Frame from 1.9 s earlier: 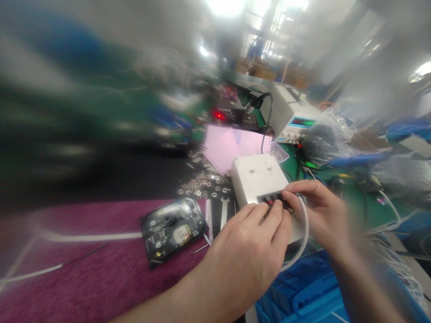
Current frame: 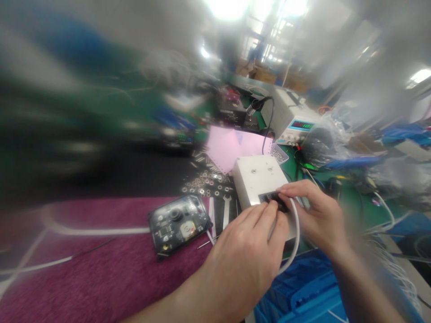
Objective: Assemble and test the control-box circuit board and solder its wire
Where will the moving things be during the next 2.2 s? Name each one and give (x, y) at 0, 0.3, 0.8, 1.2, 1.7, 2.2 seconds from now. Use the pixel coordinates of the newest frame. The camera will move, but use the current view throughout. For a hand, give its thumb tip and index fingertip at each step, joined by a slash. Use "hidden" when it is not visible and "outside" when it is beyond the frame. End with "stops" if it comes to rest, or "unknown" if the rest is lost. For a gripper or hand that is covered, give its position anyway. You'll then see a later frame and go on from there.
white power cable: (283, 269) (286, 264) stops

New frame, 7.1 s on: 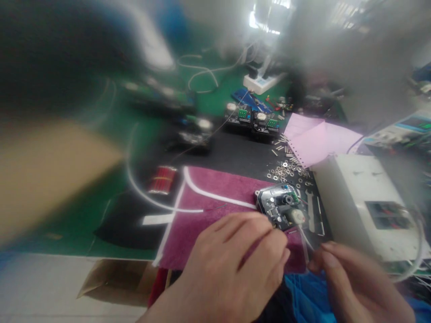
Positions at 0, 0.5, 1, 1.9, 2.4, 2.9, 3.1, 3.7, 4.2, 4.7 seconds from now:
black control box with circuit board: (279, 207) (281, 210) (261, 205) (262, 195) (264, 193) (242, 183) (238, 188) (249, 195) (250, 196) (247, 201)
white power cable: (312, 252) (318, 255) (328, 247) stops
left hand: (277, 254)/(285, 242) (281, 227)/(272, 182) (258, 217)/(249, 180) (263, 205)/(248, 179) (255, 185)/(242, 176) (251, 199)/(223, 165) (249, 200)/(217, 164) (268, 207)/(244, 161) (271, 212)/(244, 163) (278, 231)/(239, 178)
right hand: (319, 249)/(323, 249) (334, 247)/(335, 250) outside (371, 176)/(373, 170) unknown

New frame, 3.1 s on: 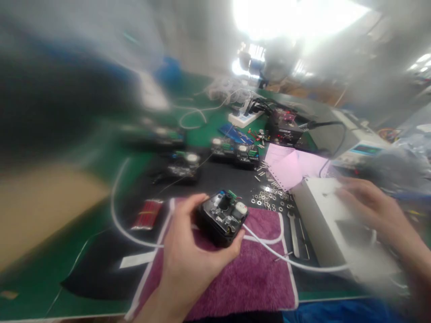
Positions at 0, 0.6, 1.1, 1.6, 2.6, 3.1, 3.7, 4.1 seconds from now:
black control box with circuit board: (222, 218) (233, 225) (234, 226) (231, 232) (233, 229) (231, 222) (233, 222) (230, 220)
small metal pin: hidden hidden hidden hidden hidden hidden (261, 270) (249, 267)
left hand: (233, 230)/(202, 196) (252, 236)/(227, 191) (254, 241)/(227, 194) (261, 261)/(223, 208) (255, 251)/(220, 217) (252, 241)/(221, 211) (252, 242)/(220, 208) (246, 233)/(218, 203)
right hand: (342, 195)/(340, 193) (260, 183)/(260, 179) (265, 180)/(260, 181) (269, 180)/(263, 182) (262, 186)/(260, 188) (265, 189)/(261, 191) (268, 277)/(266, 278) (259, 273)/(252, 276)

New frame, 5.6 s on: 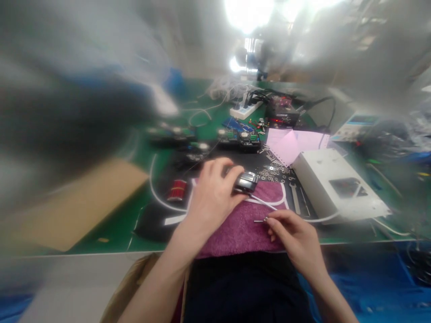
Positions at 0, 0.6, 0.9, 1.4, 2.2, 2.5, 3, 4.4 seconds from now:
black control box with circuit board: (244, 182) (246, 192) (243, 193) stops
small metal pin: hidden hidden hidden hidden (263, 239) (271, 208) (274, 211) (245, 191)
left hand: (241, 193)/(242, 173) (259, 199)/(247, 184) (250, 193)/(240, 178) (242, 206)/(237, 191) (247, 246)/(250, 241) (220, 203)/(218, 199) (224, 204)/(220, 198) (225, 191)/(226, 182)
right hand: (269, 220)/(269, 221) (272, 222)/(270, 223) (272, 222)/(270, 225) (271, 226)/(271, 228) (269, 237)/(270, 239) (276, 212)/(275, 213) (277, 214)/(273, 210) (251, 198)/(246, 191)

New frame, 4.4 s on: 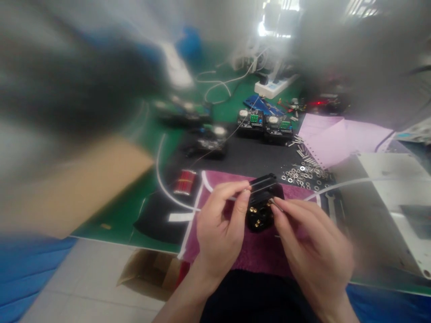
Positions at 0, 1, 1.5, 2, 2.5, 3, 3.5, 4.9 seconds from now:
small metal pin: (271, 202) (266, 237) (264, 236) (266, 237) (276, 237) (276, 208) (273, 202) (273, 202)
right hand: (278, 213)/(275, 204) (274, 206)/(278, 204) (268, 246)/(267, 233) (270, 242)/(271, 235) (281, 244)/(281, 238) (280, 221)/(280, 214) (280, 215)/(280, 209) (276, 209)/(280, 210)

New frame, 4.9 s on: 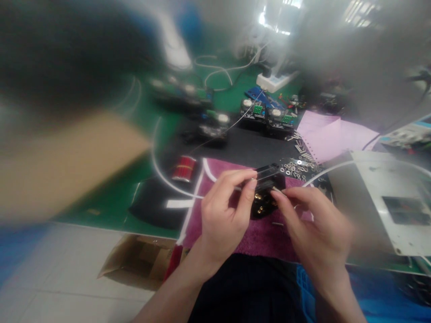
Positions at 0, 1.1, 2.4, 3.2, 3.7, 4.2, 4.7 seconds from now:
right hand: (277, 197)/(282, 197) (275, 195)/(279, 192) (281, 199)/(280, 195) stops

